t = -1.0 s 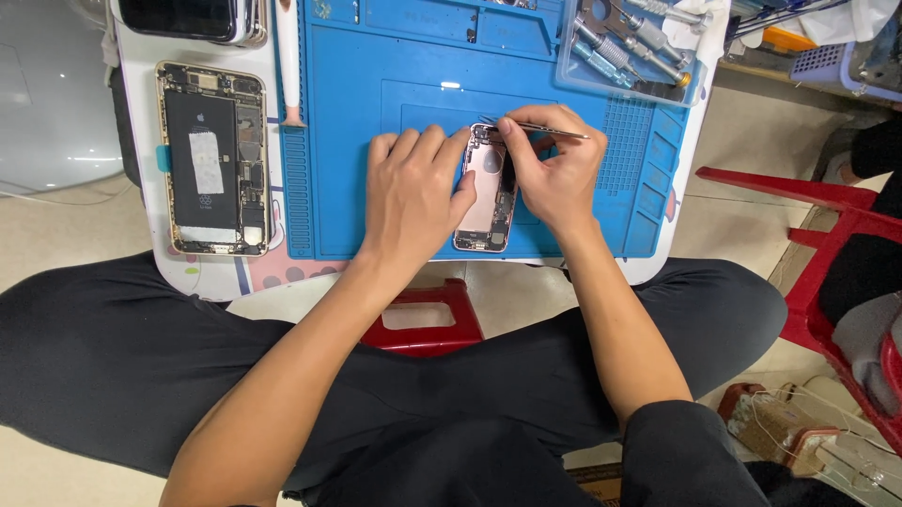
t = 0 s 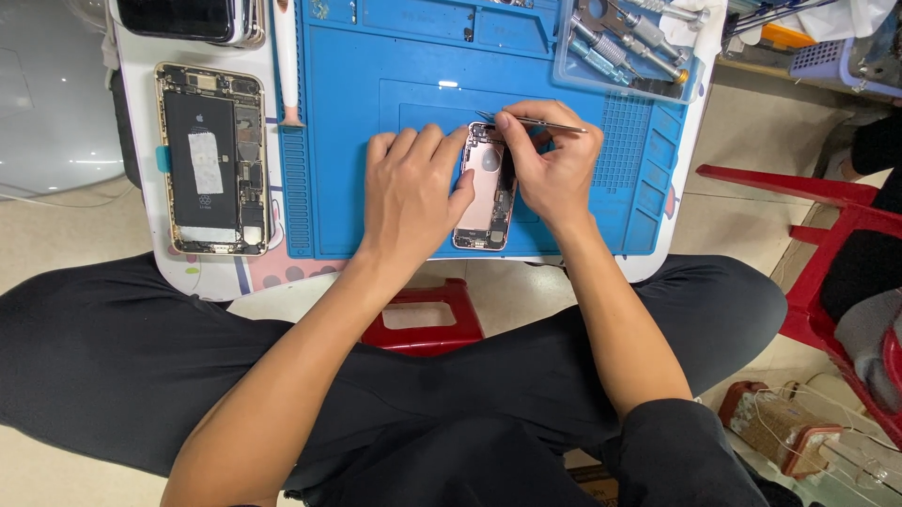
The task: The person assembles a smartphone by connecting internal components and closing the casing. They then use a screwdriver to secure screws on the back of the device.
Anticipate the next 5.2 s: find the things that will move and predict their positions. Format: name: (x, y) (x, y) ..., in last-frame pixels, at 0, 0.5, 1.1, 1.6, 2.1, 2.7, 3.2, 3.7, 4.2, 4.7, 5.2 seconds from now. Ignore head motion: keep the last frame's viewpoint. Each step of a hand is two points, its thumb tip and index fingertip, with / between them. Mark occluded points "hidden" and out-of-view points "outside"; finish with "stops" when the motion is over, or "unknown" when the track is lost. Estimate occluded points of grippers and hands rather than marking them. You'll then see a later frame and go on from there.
metal tweezers: (537, 124) (536, 118) (536, 121) (472, 49) (443, 44) (574, 160) (577, 166) (577, 166) (577, 166) (577, 166) hidden
silver precision screwdriver: (653, 35) (653, 35) (653, 35) (653, 35) (653, 35) (653, 35) (653, 35) (653, 35) (670, 9) (571, 107) (528, 115)
left hand: (468, 170)/(468, 132) (469, 171)/(467, 133) (470, 172)/(466, 133) (471, 173)/(460, 147) (474, 189)/(459, 165) (471, 200)/(467, 143) (502, 204)/(484, 147) (510, 206)/(488, 142) (507, 199)/(489, 142) stops
right hand: (504, 109)/(504, 116) (502, 105)/(502, 114) (502, 107)/(502, 116) (440, 43)/(435, 60) (422, 42)/(419, 46) (572, 132)/(574, 142) (630, 104)/(622, 85) (639, 59)/(649, 48) (673, 25)/(689, 9) (562, 107)/(568, 108) (506, 120)/(507, 114)

